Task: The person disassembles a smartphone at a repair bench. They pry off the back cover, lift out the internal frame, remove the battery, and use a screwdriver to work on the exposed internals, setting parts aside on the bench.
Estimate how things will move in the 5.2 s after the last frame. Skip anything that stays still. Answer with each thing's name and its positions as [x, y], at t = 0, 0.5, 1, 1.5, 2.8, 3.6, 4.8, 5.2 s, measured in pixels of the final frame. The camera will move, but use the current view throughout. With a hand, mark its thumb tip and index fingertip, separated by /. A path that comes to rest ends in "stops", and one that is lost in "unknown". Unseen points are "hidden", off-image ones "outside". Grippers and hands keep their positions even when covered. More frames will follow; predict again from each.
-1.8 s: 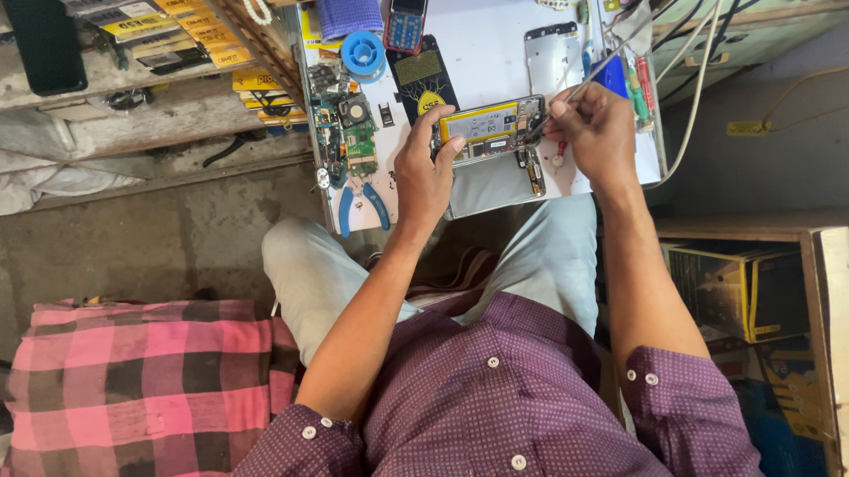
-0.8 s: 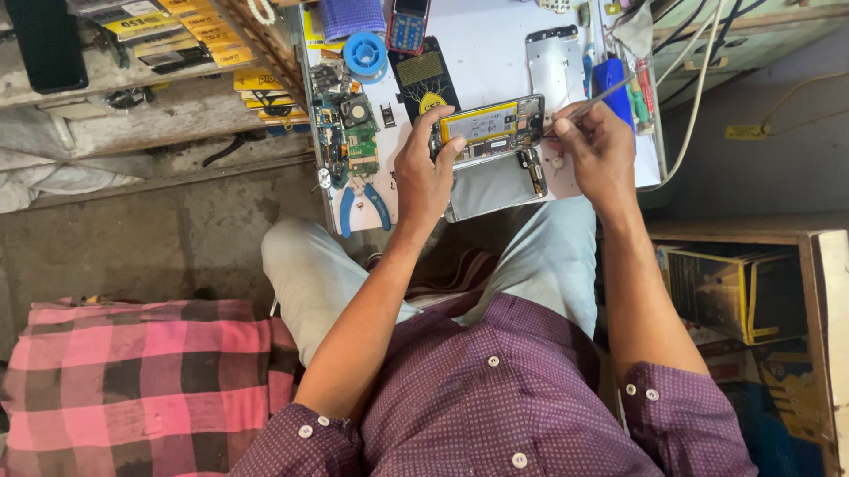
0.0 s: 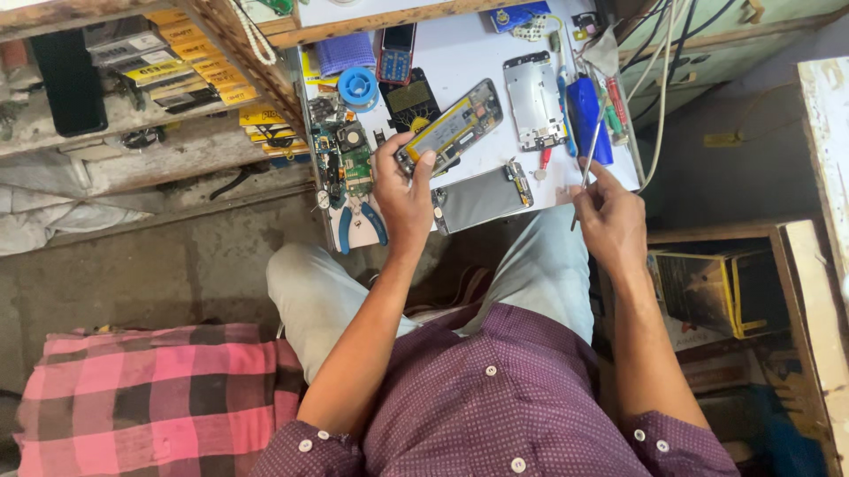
opened smartphone with yellow-edged battery: [450, 130] [408, 153] [413, 212] [413, 211] [442, 212] [491, 235] [468, 212] [460, 230]
thin metal pry tool: [589, 162] [592, 151] [598, 144] [624, 118] [489, 72] stops
left hand: [428, 154]/[409, 137] [386, 191]/[365, 168] [399, 249]/[384, 223] [406, 249]/[393, 221] [449, 248]/[431, 215] [478, 252]/[481, 235] [460, 238]/[455, 224] [463, 246]/[464, 234]
right hand: [575, 191]/[585, 164] [578, 189]/[593, 162] [596, 184]/[605, 164] [618, 145]/[631, 128] [486, 191]/[478, 173] [512, 242]/[505, 223] [489, 255]/[487, 235] [485, 265]/[481, 244]

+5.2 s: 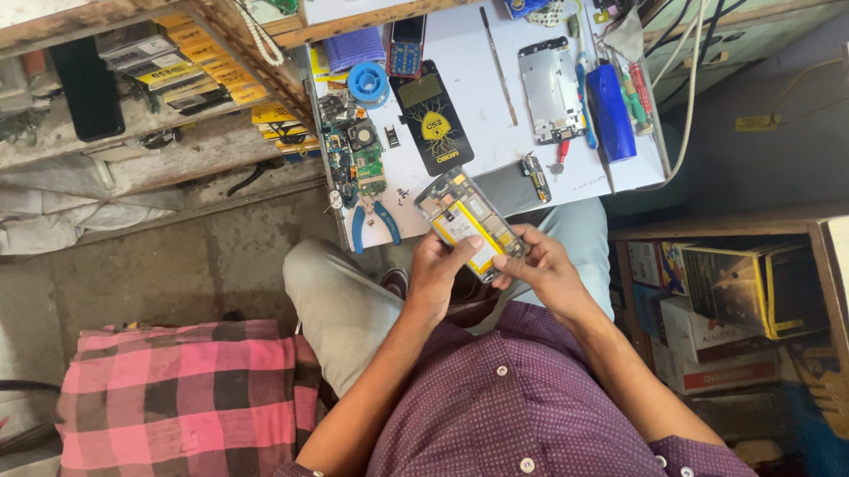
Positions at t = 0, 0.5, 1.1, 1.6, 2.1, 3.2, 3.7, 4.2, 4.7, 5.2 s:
opened smartphone with yellow-edged battery: [471, 225] [443, 236] [363, 249] [391, 256] [400, 253] stops
large blue-handled screwdriver: [610, 113] [610, 113] [610, 113] [610, 113] [610, 113] [606, 96] [606, 96] [603, 112] [595, 114] [608, 107]
silver phone screen backplate: [550, 90] [550, 90] [550, 90] [550, 90] [550, 90] [550, 91] [514, 94] stops
left hand: [474, 241]/[475, 228] [451, 249]/[456, 240] [368, 256]/[365, 238] [393, 259]/[390, 242] [404, 258]/[399, 240] stops
right hand: [496, 260]/[493, 238] [501, 254]/[487, 245] [542, 231]/[535, 229] [566, 216]/[573, 211] [600, 160]/[634, 123] [577, 152]/[568, 122] [580, 154]/[570, 117] [626, 176]/[626, 140] [598, 176]/[608, 143] [607, 150]/[630, 123]

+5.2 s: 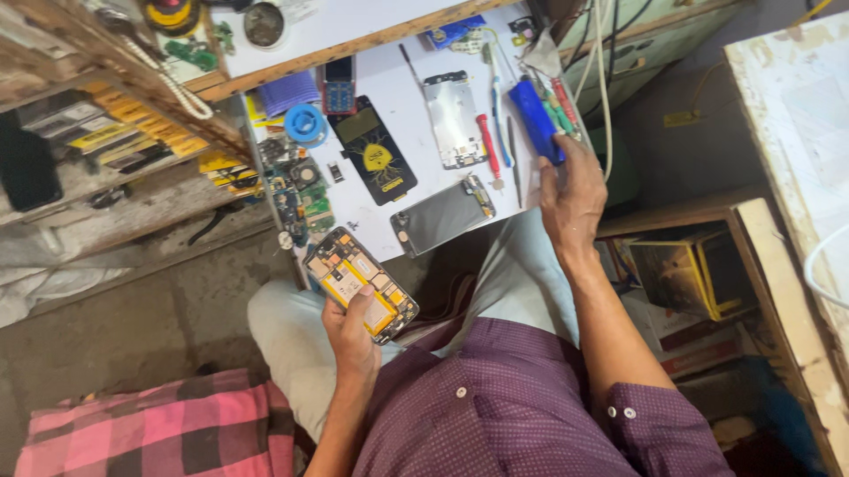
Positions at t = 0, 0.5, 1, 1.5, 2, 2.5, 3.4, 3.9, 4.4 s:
opened smartphone with yellow-edged battery: [361, 285] [351, 288] [352, 286] [356, 285] [358, 282] [372, 270] [438, 246] [437, 250] [407, 247]
large blue-handled screwdriver: [536, 122] [535, 121] [541, 115] [529, 121] [525, 122] [523, 118] [506, 125] stops
left hand: [363, 291]/[360, 274] [357, 292]/[353, 275] [357, 291]/[351, 275] [361, 289]/[356, 272] [361, 287]/[358, 271] [377, 277]/[376, 262] [439, 259]/[429, 229] [424, 278]/[423, 257] [404, 262]/[410, 254]
right hand: [543, 162]/[558, 134] [538, 167]/[555, 137] [550, 152]/[566, 126] [528, 177]/[529, 154] [510, 197]/[512, 180] [522, 188]/[520, 177] [454, 268]/[447, 253] [453, 271]/[443, 257] [455, 207]/[453, 200]

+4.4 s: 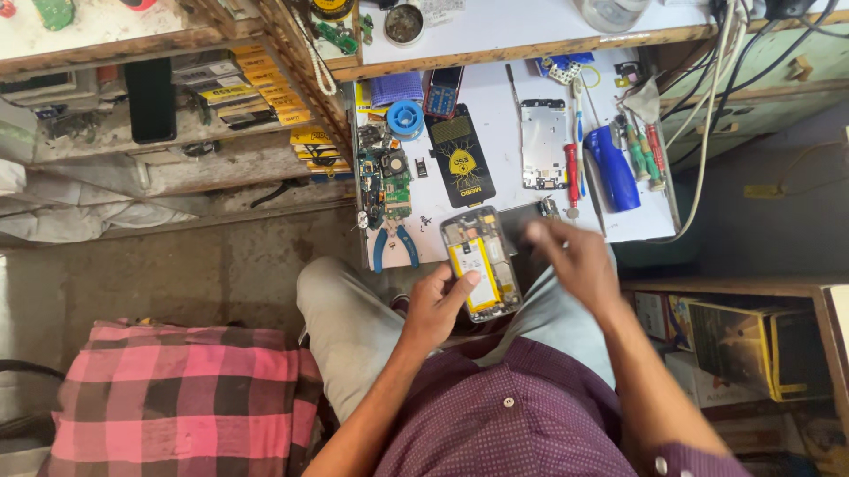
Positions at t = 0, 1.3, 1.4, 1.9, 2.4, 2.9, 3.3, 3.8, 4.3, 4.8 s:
opened smartphone with yellow-edged battery: [480, 264] [473, 271] [474, 271] [475, 272] [464, 258] [471, 229] [493, 215] [508, 223] stops
thin metal pry tool: [515, 106] [515, 106] [515, 106] [511, 134] [500, 112] [565, 325] [575, 348] [625, 265] [616, 266] [608, 266]
left hand: [475, 277]/[480, 270] [468, 282]/[473, 272] [468, 283]/[473, 273] [470, 284]/[473, 274] [457, 268]/[465, 253] [478, 246]/[468, 225] [500, 234]/[493, 218] [512, 243]/[504, 223] stops
right hand: [536, 236]/[532, 229] [504, 61]/[502, 54] [501, 62]/[499, 52] [495, 72]/[493, 60] [510, 98]/[514, 67] [585, 300]/[579, 282] [563, 365]/[550, 369] [583, 255]/[573, 249] [573, 256]/[571, 250] [566, 260]/[563, 252]

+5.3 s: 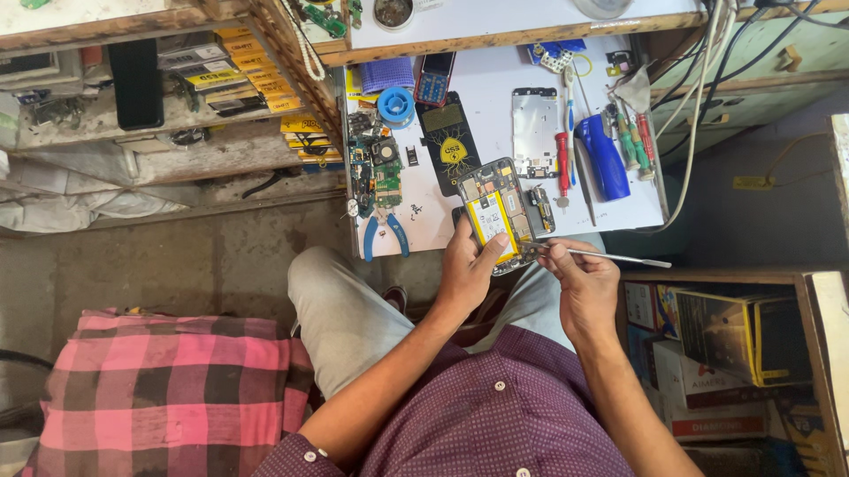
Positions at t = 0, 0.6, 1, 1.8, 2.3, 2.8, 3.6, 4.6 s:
opened smartphone with yellow-edged battery: [499, 216] [497, 216] [496, 216] [508, 226] [519, 236] [515, 237] [490, 220] [498, 222]
thin metal pry tool: [596, 254] [598, 281] [565, 287] [611, 260] [602, 244] [595, 244] [603, 250] [602, 250]
left hand: [503, 236]/[495, 209] [503, 237]/[493, 216] [504, 238]/[494, 218] [511, 243]/[505, 227] [514, 244]/[502, 206] [512, 247]/[497, 207] [491, 236]/[475, 214] [501, 245]/[486, 215]
right hand: [557, 249]/[553, 242] [541, 260]/[544, 248] [532, 261]/[540, 251] [560, 252]/[559, 243] [551, 257]/[562, 245] [545, 260]/[554, 251] [560, 251]/[564, 249] [563, 248]/[568, 245]

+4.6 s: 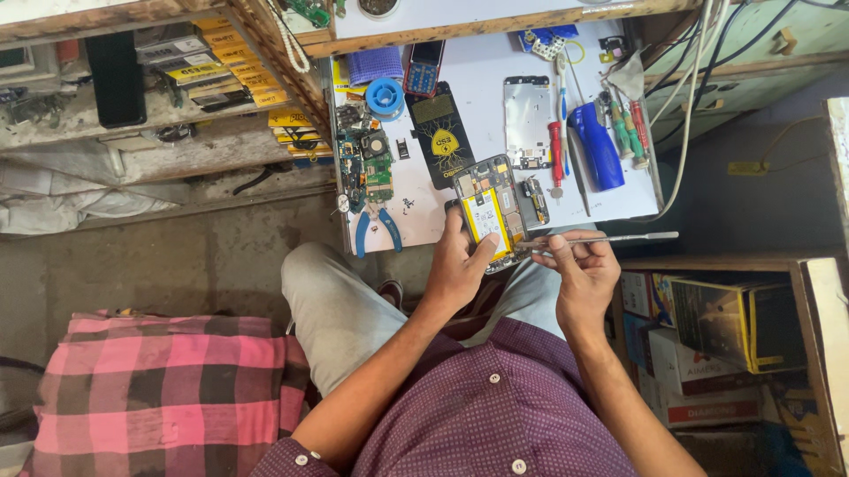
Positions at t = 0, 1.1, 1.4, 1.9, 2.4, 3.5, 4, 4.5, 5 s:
thin metal pry tool: [597, 240] [576, 287] [588, 252] [586, 250] [587, 250] [595, 250] [590, 251] [585, 254] [612, 253]
right hand: [557, 238]/[562, 236] [529, 256]/[539, 251] [548, 240]/[549, 240] [555, 242]/[556, 242] [552, 242]/[551, 240] [559, 242]/[558, 244] [552, 244]/[554, 245] [545, 247]/[548, 246] [581, 247]/[568, 240]

